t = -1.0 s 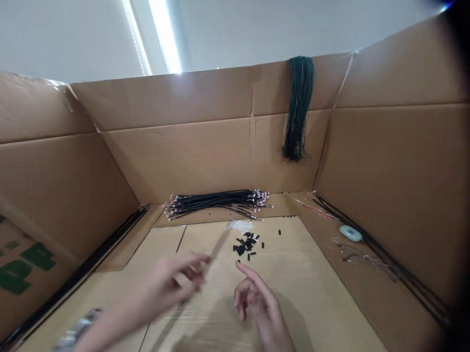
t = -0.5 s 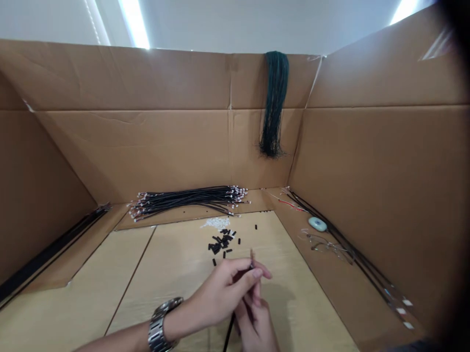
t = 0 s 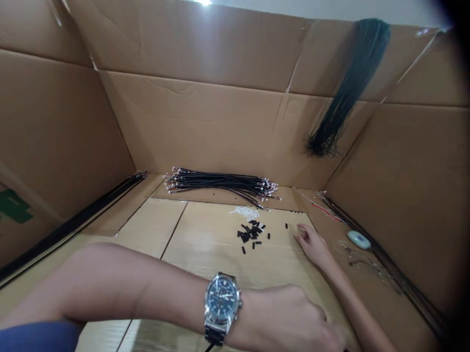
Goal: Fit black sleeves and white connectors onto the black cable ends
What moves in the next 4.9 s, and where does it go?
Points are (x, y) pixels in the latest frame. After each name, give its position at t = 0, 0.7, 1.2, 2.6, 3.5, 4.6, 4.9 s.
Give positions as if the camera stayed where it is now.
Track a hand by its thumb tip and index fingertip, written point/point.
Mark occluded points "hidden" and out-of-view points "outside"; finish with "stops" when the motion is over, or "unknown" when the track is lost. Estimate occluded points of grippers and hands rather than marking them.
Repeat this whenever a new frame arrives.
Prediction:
black cable with wire ends: (211, 347) (194, 321) (232, 227) (231, 226) (228, 233) (223, 241) (219, 242)
short black sleeve: (286, 226) (283, 223) (265, 197) (257, 221) (252, 218) (253, 210) (250, 209)
left hand: outside (297, 295)/(300, 288) (260, 218)/(260, 238) (254, 226)/(252, 236) (248, 224)/(251, 233) (250, 219)/(250, 222) (247, 219)/(251, 223)
right hand: (295, 232)/(296, 226) (282, 223)/(284, 226) (269, 216)/(262, 208) (259, 227)/(261, 226) (259, 227)/(256, 225) (260, 220)/(251, 214) (260, 220)/(250, 211)

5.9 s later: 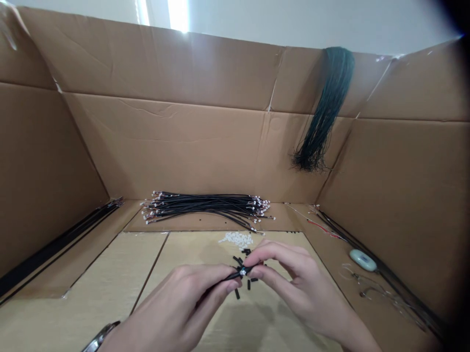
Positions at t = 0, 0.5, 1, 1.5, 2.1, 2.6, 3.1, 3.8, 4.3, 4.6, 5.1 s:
black cable with wire ends: (220, 283) (226, 273) (223, 274) (222, 287) (224, 289) (232, 302) (233, 286) (216, 287) (191, 329) (187, 331) (179, 331)
short black sleeve: (248, 270) (242, 275) (236, 273) (233, 288) (239, 288) (238, 301) (238, 286) (245, 271) hidden hidden hidden
short black sleeve: (254, 280) (254, 280) (254, 280) (254, 280) (254, 280) (254, 280) (254, 280) (254, 280) (254, 280) (255, 267) (257, 246)
left hand: (236, 288)/(242, 300) (238, 282)/(238, 290) (233, 276)/(220, 295) (229, 285)/(212, 313) (223, 300)/(236, 300) (221, 312)/(225, 326) (225, 296)/(224, 311) (244, 277)/(244, 291) (240, 260)/(243, 273) (242, 254)/(245, 264) (237, 248)/(242, 261)
right hand: (250, 269)/(244, 271) (249, 285)/(241, 280) (251, 285)/(236, 282) (250, 304)/(234, 299) (257, 296)/(240, 294) (252, 306)/(238, 309) (246, 288)/(239, 293) (254, 275)/(249, 288) (251, 250)/(247, 264) unknown

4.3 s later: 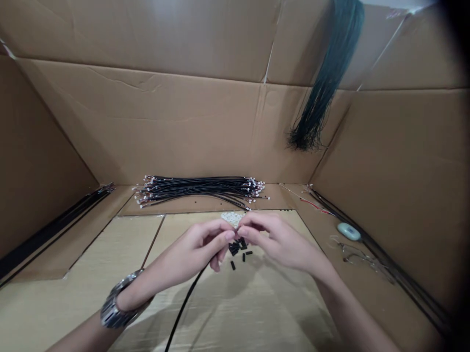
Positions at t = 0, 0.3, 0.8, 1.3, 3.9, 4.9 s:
black cable with wire ends: (187, 298) (183, 300) (173, 301) (183, 309) (217, 251) (227, 305)
short black sleeve: (248, 253) (249, 242) (250, 221) (235, 237) (228, 245) hidden
left hand: (233, 236)/(237, 247) (235, 230)/(239, 240) (230, 224)/(235, 236) (233, 238)/(233, 255) (237, 253)/(242, 247) (253, 285)/(244, 300)

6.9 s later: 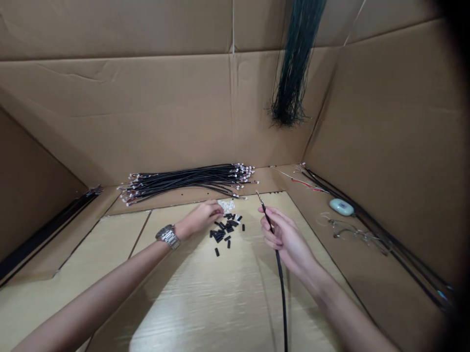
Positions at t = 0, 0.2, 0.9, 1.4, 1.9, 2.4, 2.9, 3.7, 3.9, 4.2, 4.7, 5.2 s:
black cable with wire ends: (281, 277) (281, 275) (217, 298) (202, 286) outside (267, 335) (260, 339) (239, 335) (233, 332) (227, 331) (222, 332) (232, 332)
small white connector: (222, 211) (220, 212) (177, 269) (175, 271) (188, 283) (201, 272) (202, 276) (199, 269) (199, 271) (199, 270) (197, 270) (193, 271)
left hand: (225, 214)/(225, 217) (221, 212)/(221, 213) (172, 270)/(186, 240) (172, 271)/(175, 272) (188, 284)/(194, 283) (201, 274)/(204, 277) (200, 278)/(204, 279) (197, 271)/(200, 271) (198, 273)/(200, 272) (198, 272)/(200, 272) (197, 271)/(198, 274) (196, 275)/(200, 270)
right hand: (266, 210)/(259, 212) (269, 208)/(263, 210) (195, 278)/(171, 282) (185, 285)/(180, 261) (196, 277)/(195, 281) (210, 277)/(209, 280) (201, 277)/(205, 289) (199, 261)/(204, 267) (199, 261)/(205, 267) (199, 260)/(204, 268) (196, 266)/(201, 269) (201, 266)/(206, 267)

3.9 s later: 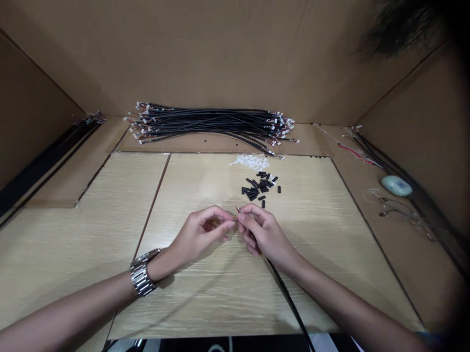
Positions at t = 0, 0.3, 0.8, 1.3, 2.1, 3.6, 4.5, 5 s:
black cable with wire ends: (283, 286) (278, 285) (276, 288) (282, 287) (288, 292) (286, 295) stops
left hand: (234, 225)/(234, 224) (234, 225)/(234, 224) (235, 224)/(232, 225) (234, 227)/(234, 222) (233, 228)/(238, 215) (234, 233)/(236, 231) (236, 233)/(236, 235) (236, 234)/(237, 236)
right hand: (237, 214)/(240, 220) (238, 214)/(241, 222) (237, 220)/(239, 222) (239, 220)/(242, 221) (241, 227)/(243, 227) (245, 233)/(247, 231) stops

